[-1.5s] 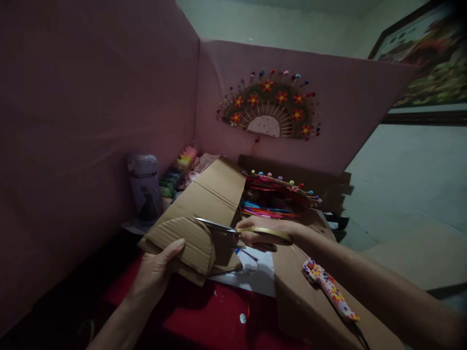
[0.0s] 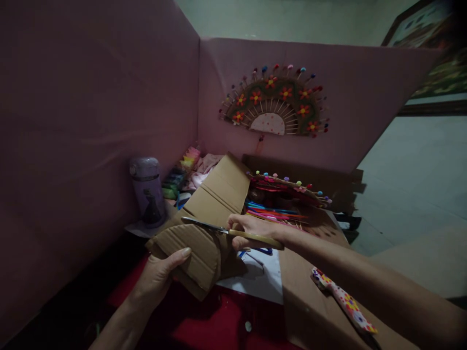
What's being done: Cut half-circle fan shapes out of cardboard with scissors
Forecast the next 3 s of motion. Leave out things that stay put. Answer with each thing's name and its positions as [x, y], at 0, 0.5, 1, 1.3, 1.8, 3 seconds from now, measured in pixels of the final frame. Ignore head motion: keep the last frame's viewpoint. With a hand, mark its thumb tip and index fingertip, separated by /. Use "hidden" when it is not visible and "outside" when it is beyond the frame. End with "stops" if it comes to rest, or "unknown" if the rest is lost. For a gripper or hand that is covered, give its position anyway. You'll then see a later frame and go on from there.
gold-handled scissors: [231, 233] [227, 247] [222, 246] [218, 247] [213, 244] [246, 269]
stacked cardboard half-circles: [188, 254] [186, 263] [186, 266] [181, 276] [179, 277] [192, 226]
left hand: [191, 247]/[185, 229] [190, 254]/[188, 241] [189, 260]/[191, 238] [183, 264]/[190, 247] [181, 270]/[191, 247] [192, 224]/[187, 218]
right hand: [228, 250]/[230, 236] [223, 262]/[229, 250] [216, 270]/[221, 248] [212, 271]/[219, 252] [205, 267]/[212, 248] [246, 240]/[242, 232]

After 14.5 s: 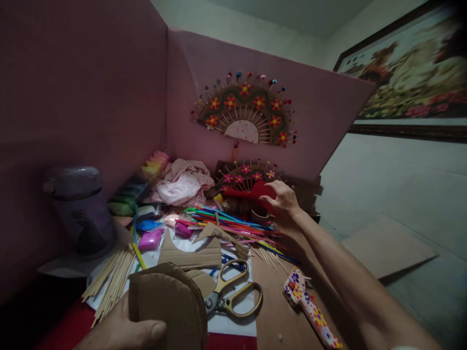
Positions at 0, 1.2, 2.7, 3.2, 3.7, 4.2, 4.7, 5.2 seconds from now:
stacked cardboard half-circles: [168, 307] [217, 246] [226, 248] [228, 247] [229, 246] [227, 250] stops
red paper sheet: [252, 193] [263, 207] stops
left hand: [165, 320]/[170, 294] [220, 248]/[219, 238] [216, 254]/[214, 240] [204, 242]/[215, 238] [204, 240]/[215, 238] [209, 247]/[214, 242] [210, 245]/[212, 242] [207, 242]/[214, 241]
right hand: [261, 193]/[265, 185] [232, 264]/[232, 249] [249, 260]/[243, 250] [249, 261]/[244, 251] [249, 258]/[246, 255] [253, 255]/[243, 261] [249, 259]/[243, 260] [251, 260]/[246, 264]

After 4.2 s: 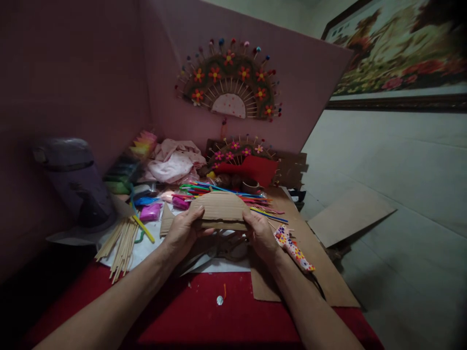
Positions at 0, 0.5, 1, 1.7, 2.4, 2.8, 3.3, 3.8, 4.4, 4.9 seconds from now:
stacked cardboard half-circles: [220, 210] [220, 210] [220, 209] [219, 209] [215, 213] [215, 213] [212, 211] [208, 210] [205, 209] [189, 202]
left hand: [204, 209]/[208, 206] [205, 207]/[207, 206] [202, 205]/[208, 205] [207, 209]/[207, 206] [216, 215]/[217, 212] [221, 223]/[219, 210] [217, 214]/[217, 208] [214, 211]/[216, 209] [215, 210]/[216, 208] [198, 200]/[193, 195]
right hand: [243, 210]/[235, 217] [239, 214]/[235, 218] [241, 214]/[237, 219] [241, 213]/[234, 216] [233, 218]/[232, 222] [233, 219]/[231, 222] [228, 220]/[226, 221] [223, 223]/[221, 222] [220, 226]/[219, 223] [237, 231]/[228, 230]

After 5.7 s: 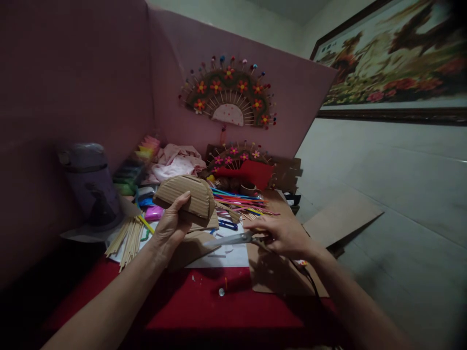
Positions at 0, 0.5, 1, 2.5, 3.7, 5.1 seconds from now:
gold-handled scissors: [246, 236] [250, 237] hidden [231, 235] [234, 237] [233, 238]
stacked cardboard half-circles: [186, 198] [185, 198] [189, 200] [192, 204] [196, 207] [197, 212]
left hand: [190, 194]/[189, 188] [191, 195]/[187, 188] [196, 198]/[195, 194] [201, 202]/[200, 198] [204, 207]/[202, 201] [204, 213]/[204, 207]
right hand: [263, 243]/[244, 229] [248, 232]/[243, 240] unknown

